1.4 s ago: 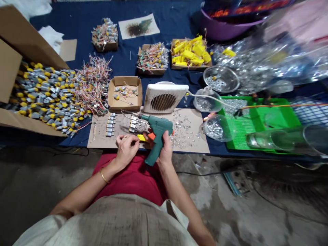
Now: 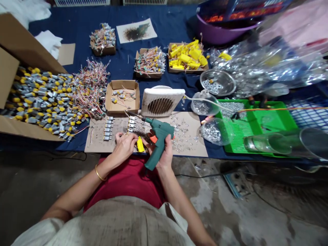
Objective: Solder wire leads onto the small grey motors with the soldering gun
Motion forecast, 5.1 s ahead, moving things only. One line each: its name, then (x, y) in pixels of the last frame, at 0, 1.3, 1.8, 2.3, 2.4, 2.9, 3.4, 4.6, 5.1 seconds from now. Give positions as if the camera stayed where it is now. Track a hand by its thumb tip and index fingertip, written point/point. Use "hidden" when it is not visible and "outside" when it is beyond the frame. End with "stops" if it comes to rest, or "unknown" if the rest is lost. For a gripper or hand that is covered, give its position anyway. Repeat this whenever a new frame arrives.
green soldering gun: (160, 136) (154, 141) (157, 139) (159, 139) (166, 141) (183, 157) (176, 154) (170, 150) (166, 149)
right hand: (169, 133)/(157, 130) (163, 139)/(152, 135) (166, 138)/(156, 134) (168, 137)/(158, 134) (176, 139)/(165, 136) (180, 164)/(185, 177) (173, 159)/(183, 173) (167, 157)/(180, 169) (165, 155)/(182, 167)

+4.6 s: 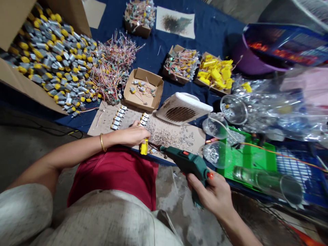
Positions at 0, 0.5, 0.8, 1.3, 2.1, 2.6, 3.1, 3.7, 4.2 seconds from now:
green soldering gun: (189, 165) (187, 163) (186, 162) (187, 163) (184, 162) (213, 178) (188, 156) (172, 148) (172, 148)
left hand: (146, 140)/(143, 143) (146, 141)/(144, 143) (146, 140)/(143, 143) (145, 140)/(143, 143) (146, 141)/(143, 143) (146, 140)/(144, 143) (146, 141)/(147, 141) (148, 141)/(147, 141) (145, 138)/(147, 136)
right hand: (187, 172)/(192, 185) (186, 170)/(200, 187) (185, 171)/(196, 185) (185, 170)/(197, 185) (184, 170)/(197, 183) (209, 181)/(210, 198) (204, 158)/(189, 149) (185, 149)/(173, 142) (184, 149)/(172, 142)

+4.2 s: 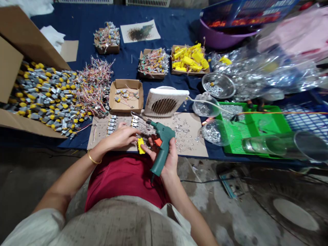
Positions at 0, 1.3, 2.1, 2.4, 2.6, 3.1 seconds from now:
green soldering gun: (163, 139) (169, 140) (187, 146) (186, 142) (173, 135) (160, 133)
yellow plastic housing with wire leads: (141, 146) (145, 143) (145, 139) (146, 140) (146, 139) (143, 143)
left hand: (137, 138)/(139, 136) (140, 139)/(140, 139) (142, 131)/(143, 133) (142, 133)/(142, 134) (142, 136)/(140, 137) (139, 138)/(139, 139)
right hand: (173, 137)/(162, 134) (179, 137)/(166, 135) (193, 142)/(182, 149) (195, 137)/(182, 138) (183, 130)/(173, 128) (169, 128)/(158, 128)

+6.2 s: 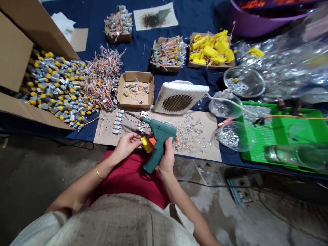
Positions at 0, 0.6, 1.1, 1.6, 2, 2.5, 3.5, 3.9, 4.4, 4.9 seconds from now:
green soldering gun: (160, 137) (160, 137) (188, 150) (189, 159) (190, 167) (182, 163) (178, 159) (172, 157) (171, 156) (177, 157)
right hand: (170, 138)/(155, 137) (169, 138)/(154, 137) (194, 151)/(182, 156) unknown

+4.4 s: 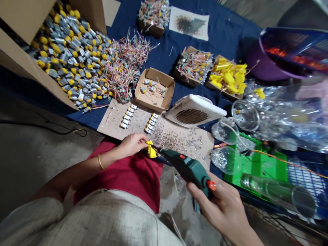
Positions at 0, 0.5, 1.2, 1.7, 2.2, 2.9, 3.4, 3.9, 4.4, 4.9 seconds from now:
green soldering gun: (189, 169) (194, 172) (189, 169) (187, 167) (193, 170) (207, 163) (178, 153) (173, 153) stops
right hand: (189, 181)/(195, 190) (194, 182)/(203, 197) (189, 177)/(206, 196) (188, 176)/(203, 193) (193, 181)/(203, 195) (219, 163)/(200, 163) (192, 150)/(179, 143) (187, 151)/(174, 145) (186, 153)/(172, 145) (185, 154)/(170, 145)

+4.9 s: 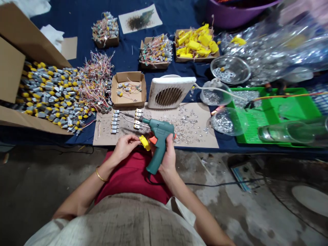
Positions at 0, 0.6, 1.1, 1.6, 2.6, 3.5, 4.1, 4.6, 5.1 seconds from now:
green soldering gun: (159, 138) (160, 131) (159, 131) (159, 131) (158, 132) (158, 131) (162, 132) (164, 129) (162, 129)
left hand: (141, 141)/(139, 141) (142, 134)/(141, 135) (141, 135)/(140, 136) (140, 136)/(140, 136) (141, 136)/(139, 135) (138, 137)/(141, 139) (139, 137)/(140, 138) (143, 139)/(143, 139) (143, 140)/(144, 141)
right hand: (170, 133)/(158, 131) (171, 127)/(159, 127) (169, 128)/(157, 127) (169, 129)/(156, 129) (167, 128)/(155, 128) (168, 127)/(155, 126) (174, 128)/(155, 129) (150, 137)/(153, 135) (149, 138)/(150, 135)

